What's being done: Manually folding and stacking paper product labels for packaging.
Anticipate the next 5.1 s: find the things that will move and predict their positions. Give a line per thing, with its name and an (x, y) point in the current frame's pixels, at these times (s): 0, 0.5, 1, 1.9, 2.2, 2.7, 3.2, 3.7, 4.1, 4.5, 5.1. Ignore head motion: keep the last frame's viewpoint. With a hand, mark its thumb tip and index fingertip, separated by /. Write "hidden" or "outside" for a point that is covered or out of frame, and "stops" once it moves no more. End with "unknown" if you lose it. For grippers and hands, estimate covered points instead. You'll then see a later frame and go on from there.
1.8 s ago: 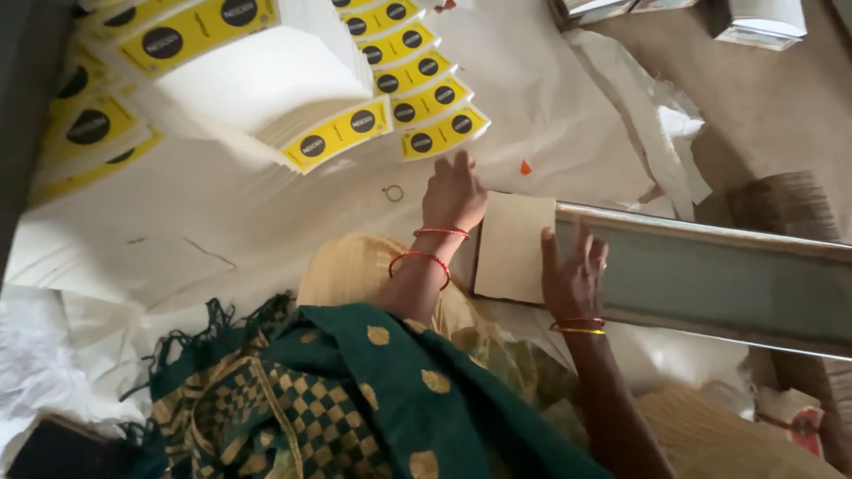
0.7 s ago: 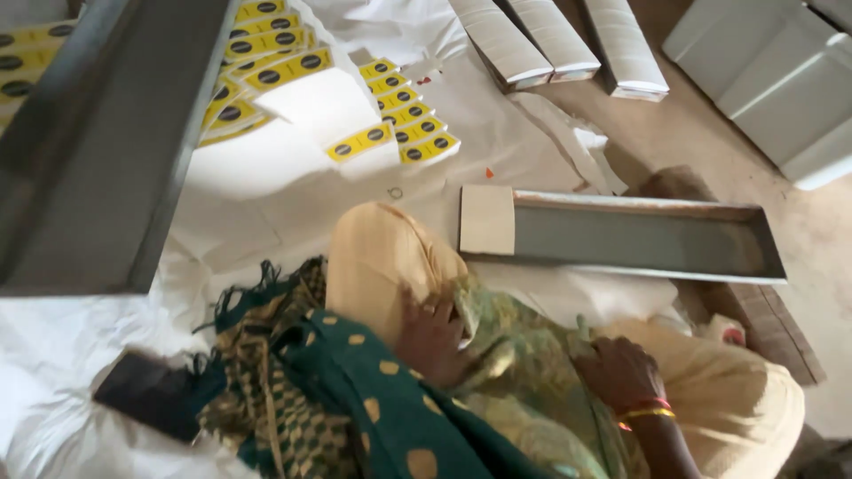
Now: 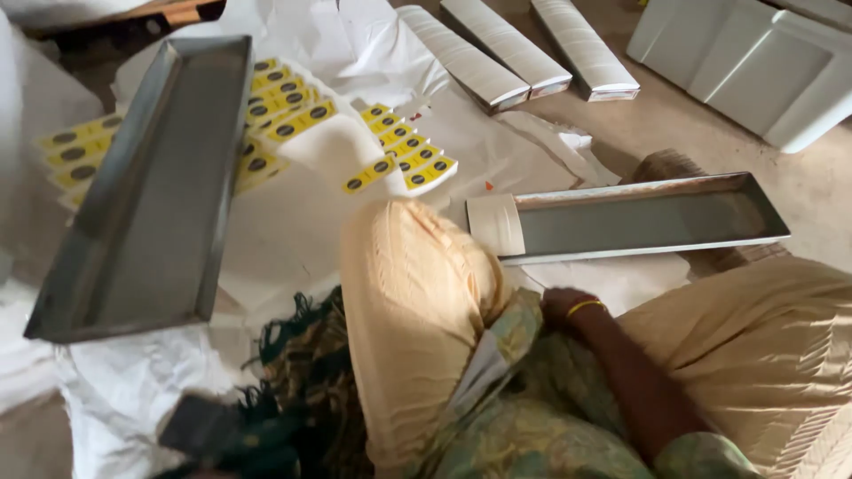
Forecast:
left hand: outside/(390, 419) (134, 353)/(189, 306) (341, 224)/(363, 143) (417, 113)/(417, 103) (408, 108)/(408, 98) (345, 77)/(347, 72) (345, 86)/(344, 77) (349, 103)/(335, 94) (354, 107)/(338, 99) (353, 105)/(338, 96) (345, 115)/(330, 105)
right hand: (546, 314)/(553, 308) (523, 322)/(514, 316) (515, 307)/(514, 306) (450, 174)/(465, 155) (444, 169)/(458, 164) (452, 182)/(439, 156) (436, 189)/(420, 181) (439, 185)/(421, 182) (439, 185)/(423, 184) (429, 187)/(412, 178) (418, 191)/(399, 182)

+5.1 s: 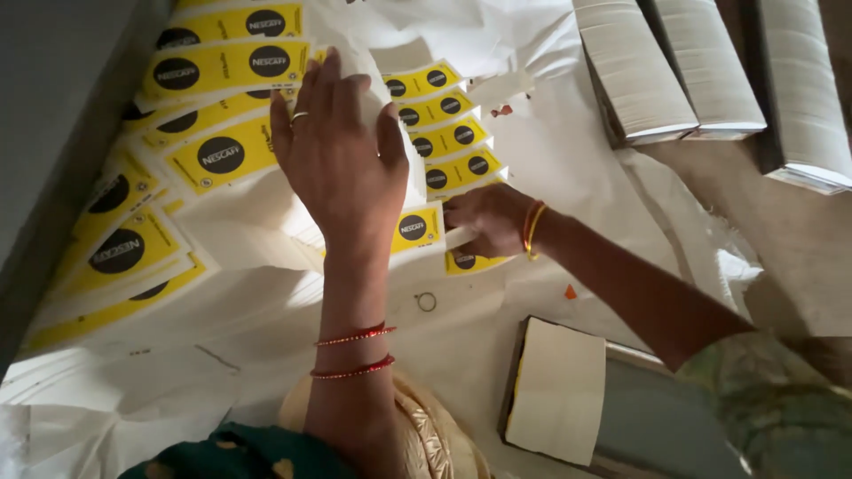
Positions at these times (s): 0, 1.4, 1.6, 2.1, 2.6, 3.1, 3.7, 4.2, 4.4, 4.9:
bunch of yellow Nescafe labels: (462, 213) (482, 215) (482, 213) (481, 215) (476, 214) (579, 210) (628, 277) (638, 301) stops
right hand: (463, 252)/(441, 224) (481, 241)/(475, 207) (486, 239)/(478, 202) (477, 242)/(466, 206) (467, 245)/(446, 213) (549, 212)/(550, 184) (597, 279)/(619, 233) (480, 238)/(453, 205) (476, 238)/(466, 236) (468, 229)/(461, 227)

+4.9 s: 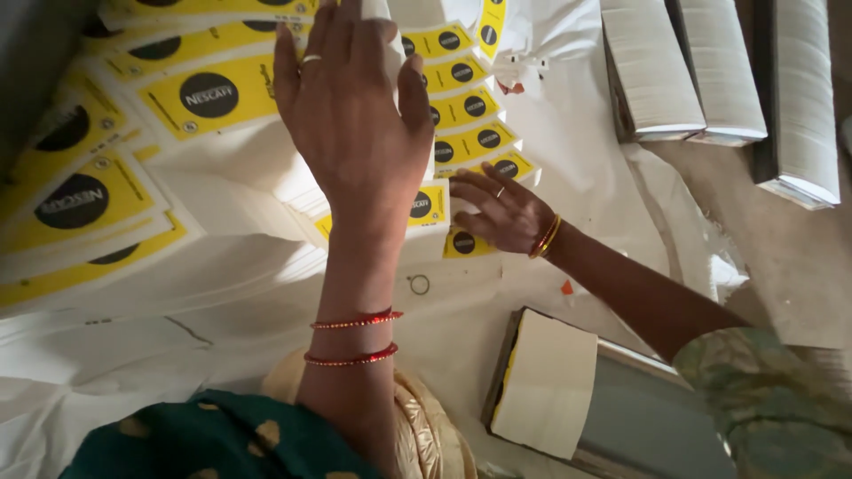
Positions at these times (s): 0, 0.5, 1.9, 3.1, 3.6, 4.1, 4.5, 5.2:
bunch of yellow Nescafe labels: (486, 174) (476, 190) (481, 185) (623, 290) stops
left hand: (410, 62)/(387, 34) (414, 75)/(395, 42) (416, 75)/(397, 43) (416, 91)/(398, 65) (417, 78)/(395, 57) (416, 67)/(397, 54) (414, 68)/(398, 52) (412, 79)/(403, 58)
right hand: (467, 213)/(460, 210) (485, 202)/(450, 184) (462, 209)/(445, 173) (623, 265)/(649, 240) (487, 191)/(483, 142) (462, 196)/(449, 184) (462, 182)/(455, 171) (458, 174)/(438, 162)

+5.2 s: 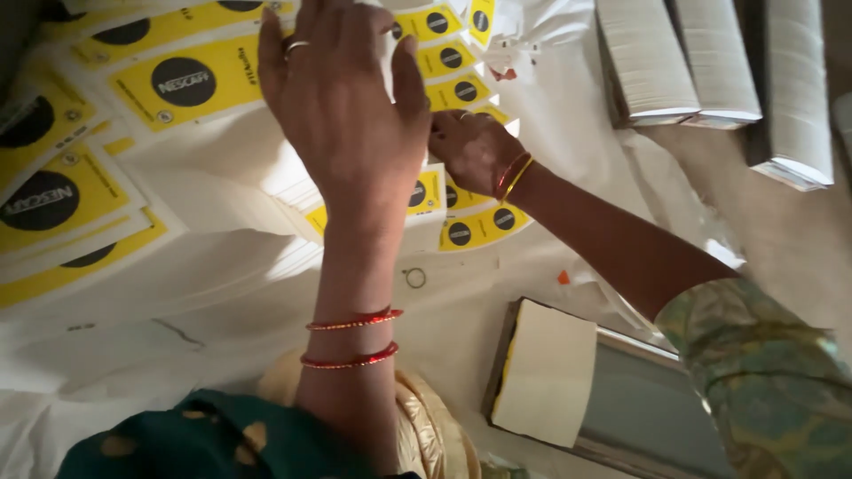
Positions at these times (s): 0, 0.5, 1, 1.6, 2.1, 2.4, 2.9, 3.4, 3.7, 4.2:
bunch of yellow Nescafe labels: (466, 121) (449, 106) (464, 109) (472, 119) (471, 108) (488, 100) (622, 277) stops
bunch of yellow Nescafe labels: (450, 94) (450, 94) (450, 94) (450, 94) (450, 94) (450, 94) (450, 94) (450, 94) (454, 96) (467, 82)
left hand: (397, 54)/(386, 29) (408, 53)/(389, 26) (408, 54)/(388, 25) (405, 61)/(390, 33) (404, 63)/(390, 37) (407, 60)/(393, 43) (405, 66)/(387, 35) (407, 56)/(390, 33) (415, 57)/(394, 28) (418, 46)/(396, 23)
right hand: (451, 158)/(431, 145) (447, 139)/(427, 110) (447, 137)/(434, 100) (435, 137)/(435, 102) (437, 125)/(421, 80) (471, 103)/(471, 80) (632, 236)/(660, 213) (541, 171)/(559, 136) (463, 136)/(441, 76) (445, 119)/(419, 92)

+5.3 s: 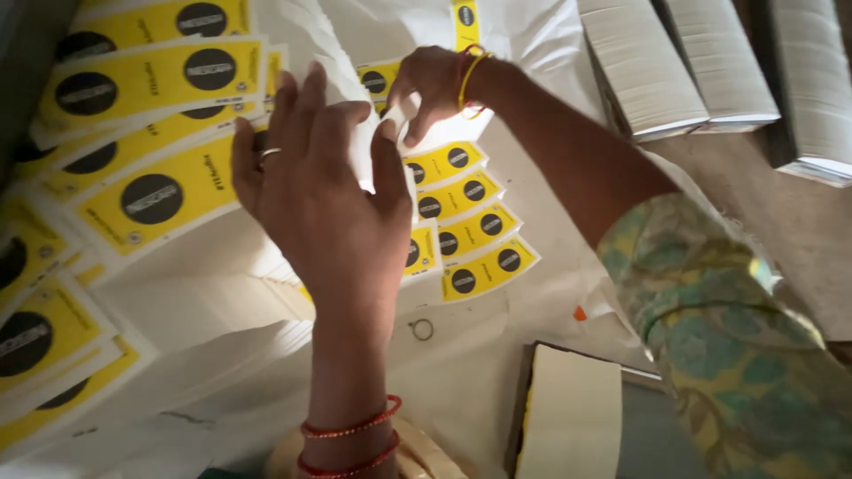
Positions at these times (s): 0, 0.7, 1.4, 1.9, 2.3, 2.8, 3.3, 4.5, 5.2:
bunch of yellow Nescafe labels: (426, 126) (645, 287) (645, 279) (652, 299) stops
thick bundle of yellow Nescafe labels: (379, 89) (379, 89) (379, 89) (379, 89) (378, 84) (390, 74) (402, 69) (404, 67) (667, 220)
left hand: (384, 128)/(362, 113) (374, 138)/(360, 119) (376, 131)/(356, 119) (366, 127)/(341, 111) (362, 124)/(339, 100) (363, 114)/(350, 99) (372, 112)/(357, 98) (358, 122)/(362, 98) (453, 145)/(421, 92)
right hand: (414, 147)/(393, 110) (648, 244)/(675, 208) (606, 289)/(659, 246) (462, 158)/(458, 108) (422, 130)/(395, 105) (406, 91)/(374, 86) (433, 102)/(452, 38) (403, 30)/(421, 40) (709, 191)/(707, 197)

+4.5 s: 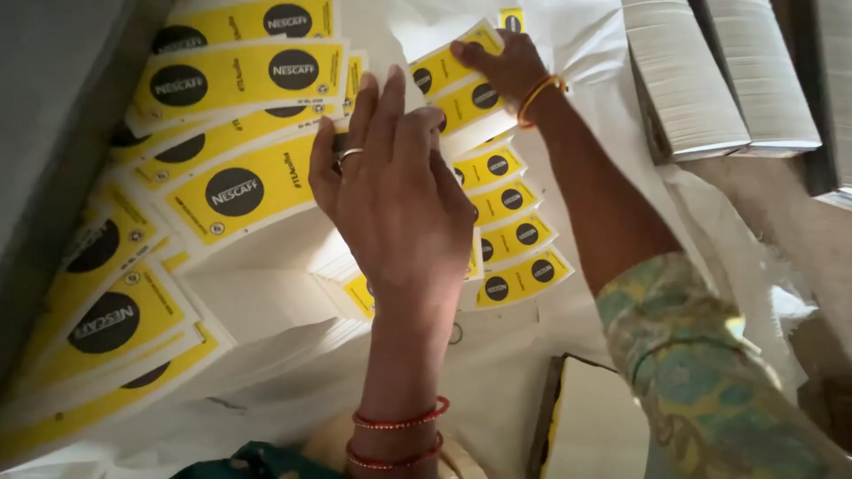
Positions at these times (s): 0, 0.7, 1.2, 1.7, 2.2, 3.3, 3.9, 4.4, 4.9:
thick bundle of yellow Nescafe labels: (459, 84) (719, 253) outside outside outside (643, 207) (616, 196) stops
left hand: (428, 141)/(435, 118) (526, 171)/(504, 119) outside/(644, 477) outside outside (394, 152)/(377, 145) (380, 138)/(366, 128) (365, 133)/(354, 125) (385, 141)/(371, 137)
right hand: (458, 46)/(471, 55) (764, 230)/(759, 234) outside outside outside (656, 175)/(642, 178) (616, 173)/(643, 158) (540, 254)/(555, 222) (537, 237)/(525, 252)

